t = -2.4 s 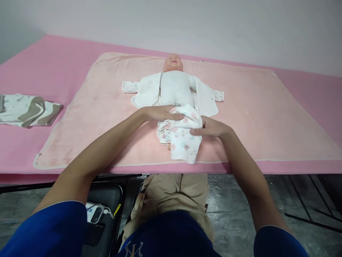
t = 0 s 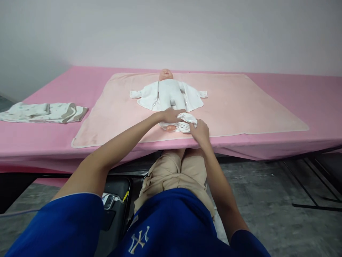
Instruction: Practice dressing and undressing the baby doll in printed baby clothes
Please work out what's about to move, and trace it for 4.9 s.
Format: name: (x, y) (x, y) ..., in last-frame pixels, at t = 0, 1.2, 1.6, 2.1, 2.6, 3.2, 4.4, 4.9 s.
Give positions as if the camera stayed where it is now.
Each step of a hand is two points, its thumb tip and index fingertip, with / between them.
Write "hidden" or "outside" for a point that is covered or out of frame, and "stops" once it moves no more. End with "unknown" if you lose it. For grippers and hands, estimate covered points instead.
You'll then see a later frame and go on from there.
white printed baby pants: (183, 124) (174, 113) (171, 114) (169, 105) stops
baby doll: (169, 93) (168, 90) (168, 90) (166, 84) (165, 84) (165, 86) stops
left hand: (182, 121)/(185, 117) (173, 104)/(174, 106) (162, 102)/(156, 103) (161, 88)/(157, 90) (156, 81)/(161, 91) (157, 82)/(155, 87) (160, 77)/(157, 86) (159, 75)/(163, 84)
right hand: (191, 123)/(191, 125) (180, 93)/(177, 96) (175, 102)/(181, 102) (171, 85)/(177, 89) (176, 79)/(171, 86) (175, 78)/(181, 88) (172, 76)/(179, 85) (174, 76)/(176, 85)

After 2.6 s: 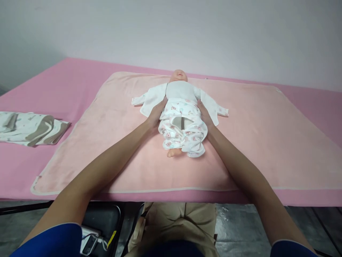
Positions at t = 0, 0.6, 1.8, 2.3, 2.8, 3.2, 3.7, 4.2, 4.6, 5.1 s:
white printed baby pants: (182, 127) (181, 129) (181, 125) (179, 126) (180, 122) (180, 124) (178, 116) (180, 118) (181, 130) (184, 124)
left hand: (169, 96)/(172, 108) (170, 97)/(166, 102) (174, 89)/(168, 99) (173, 87)/(176, 98) (179, 84)/(170, 89) (180, 85)/(172, 90) (167, 112)/(166, 107) (164, 147)/(161, 148) (166, 169)/(165, 154) (185, 159)/(183, 156)
right hand: (198, 97)/(188, 103) (196, 96)/(201, 107) (192, 90)/(198, 101) (194, 90)/(194, 100) unknown

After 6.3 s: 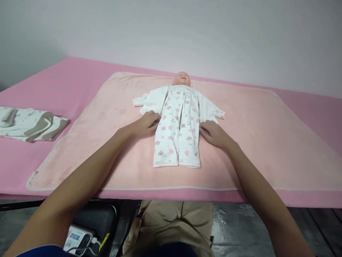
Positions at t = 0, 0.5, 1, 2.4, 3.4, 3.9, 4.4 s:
white printed baby pants: (178, 127) (178, 126) (179, 127) (176, 134) stops
left hand: (160, 124)/(156, 126) (163, 129)/(160, 132) (175, 143)/(175, 134) (149, 113)/(143, 113) (166, 114)/(165, 113) (181, 100)/(176, 102) (179, 104)/(179, 104)
right hand: (200, 131)/(198, 133) (196, 130)/(198, 137) (183, 149)/(185, 142) (213, 123)/(218, 124) (190, 111)/(192, 113) (187, 99)/(192, 104) (182, 101)/(185, 100)

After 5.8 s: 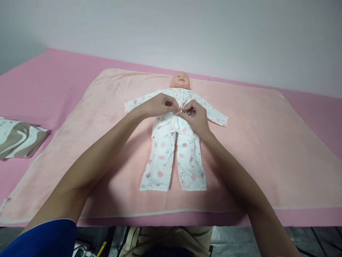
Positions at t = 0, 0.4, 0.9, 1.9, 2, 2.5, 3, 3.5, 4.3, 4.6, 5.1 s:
left hand: (180, 112)/(175, 114) (176, 112)/(174, 113) (175, 116)/(174, 111) (175, 105)/(176, 104) (176, 105)/(175, 104) (178, 101)/(177, 102) (183, 99)/(175, 103) (178, 100)/(176, 99) (179, 87)/(180, 89) stops
right hand: (175, 112)/(185, 113) (179, 112)/(185, 111) (184, 130)/(176, 129) (185, 102)/(185, 100) (185, 101)/(186, 98) (183, 100)/(184, 97) (182, 101)/(184, 98) (180, 100)/(185, 98) (178, 86)/(184, 88) (179, 89)/(184, 88) (180, 90)/(184, 88)

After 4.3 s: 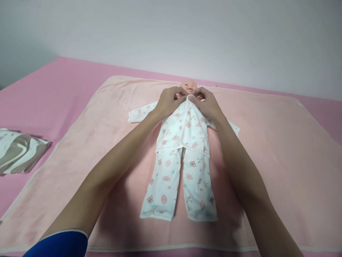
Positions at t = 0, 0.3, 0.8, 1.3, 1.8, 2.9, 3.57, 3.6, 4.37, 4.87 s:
left hand: (188, 97)/(188, 99) (188, 97)/(189, 99) (189, 97)/(187, 99) (186, 100)/(186, 98) (176, 97)/(172, 95) (189, 118)/(182, 123) (184, 123)/(179, 125) (185, 123)/(180, 125) (190, 112)/(178, 116) (186, 111)/(178, 113)
right hand: (186, 96)/(192, 97) (187, 100)/(193, 98) (188, 100)/(192, 97) (188, 99)/(193, 98) (206, 106)/(209, 102) (189, 123)/(193, 126) (183, 123)/(189, 126) (183, 123)/(189, 126) (188, 99)/(195, 111) (188, 107)/(194, 111)

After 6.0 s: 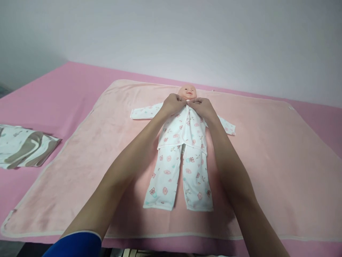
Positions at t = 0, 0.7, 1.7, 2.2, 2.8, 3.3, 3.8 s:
white printed baby pants: (181, 168) (181, 168) (181, 168) (185, 170) (184, 200) (186, 241) outside
left hand: (186, 103)/(179, 105) (187, 103)/(184, 104) (137, 123)/(131, 126) (188, 120)/(175, 116) (179, 161)/(171, 138) (176, 192)/(173, 159) (170, 211)/(165, 197)
right hand: (186, 103)/(190, 104) (191, 102)/(191, 104) (235, 143)/(240, 146) (191, 119)/(199, 120) (191, 165)/(199, 145) (191, 198)/(198, 167) (197, 211)/(201, 205)

